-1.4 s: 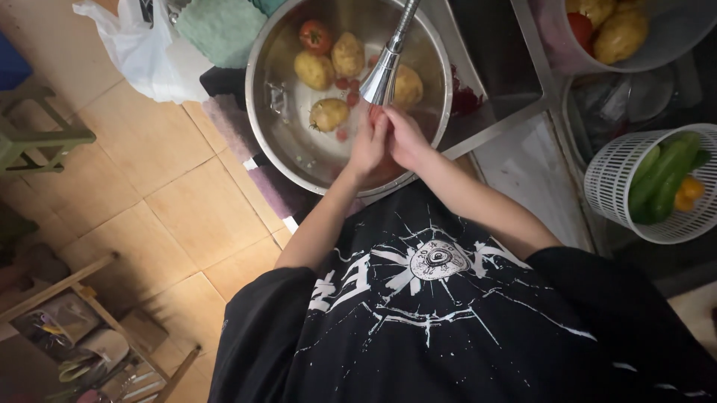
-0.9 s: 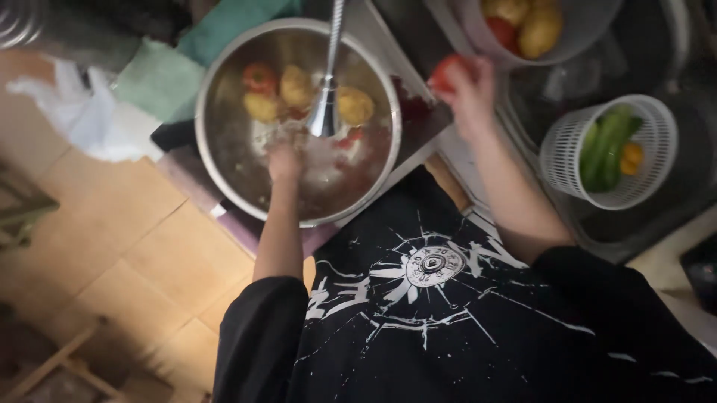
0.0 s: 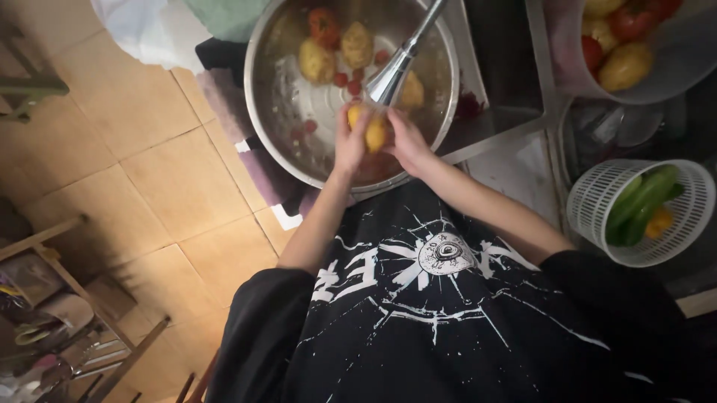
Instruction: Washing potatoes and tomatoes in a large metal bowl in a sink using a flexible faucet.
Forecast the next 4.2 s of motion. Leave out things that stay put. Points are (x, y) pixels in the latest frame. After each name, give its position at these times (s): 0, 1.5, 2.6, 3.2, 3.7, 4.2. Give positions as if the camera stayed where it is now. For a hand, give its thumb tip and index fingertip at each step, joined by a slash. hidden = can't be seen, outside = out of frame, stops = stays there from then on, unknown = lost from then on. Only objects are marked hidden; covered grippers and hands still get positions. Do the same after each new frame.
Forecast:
oblong yellow potato: (369, 127) (372, 109) (386, 109) stops
left hand: (369, 114)/(361, 100) (373, 95)/(366, 90) (379, 90)/(372, 94) (381, 84)/(372, 85) (381, 89)/(375, 83) (379, 80)/(372, 80)
right hand: (389, 113)/(381, 108) (385, 101)/(377, 103) (379, 127)/(384, 120) (385, 124)/(385, 111) (384, 124)/(387, 110) (389, 101)/(393, 93)

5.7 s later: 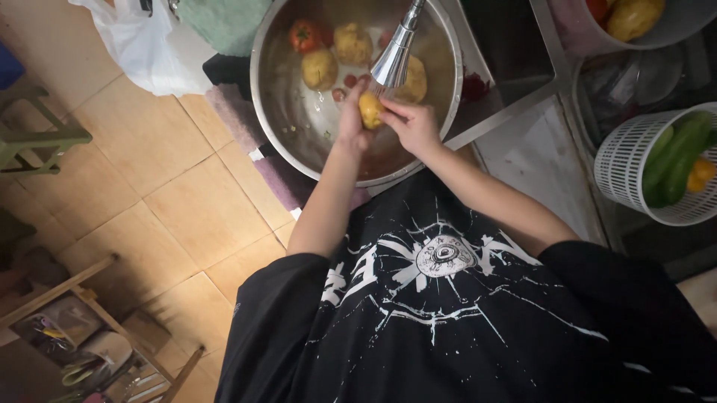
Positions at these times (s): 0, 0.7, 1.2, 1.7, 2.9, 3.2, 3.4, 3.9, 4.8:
oblong yellow potato: (371, 110) (373, 109) (368, 106) (370, 111) (398, 109) (396, 108) (399, 107) (405, 106) (400, 112)
left hand: (364, 81)/(374, 80) (364, 85)/(372, 82) (362, 94)/(367, 75) (365, 97)/(368, 78) (394, 109)/(395, 91) (403, 108)/(399, 94) (398, 112)/(399, 100) (396, 114)/(397, 93) (391, 108)/(387, 98)
right hand: (380, 118)/(380, 98) (383, 127)/(383, 103) (387, 124)/(387, 109) (389, 123)/(391, 117) (402, 92)/(395, 94) (406, 87)/(403, 88) (405, 92)/(404, 95) (414, 88)/(405, 93) (408, 90)/(396, 101)

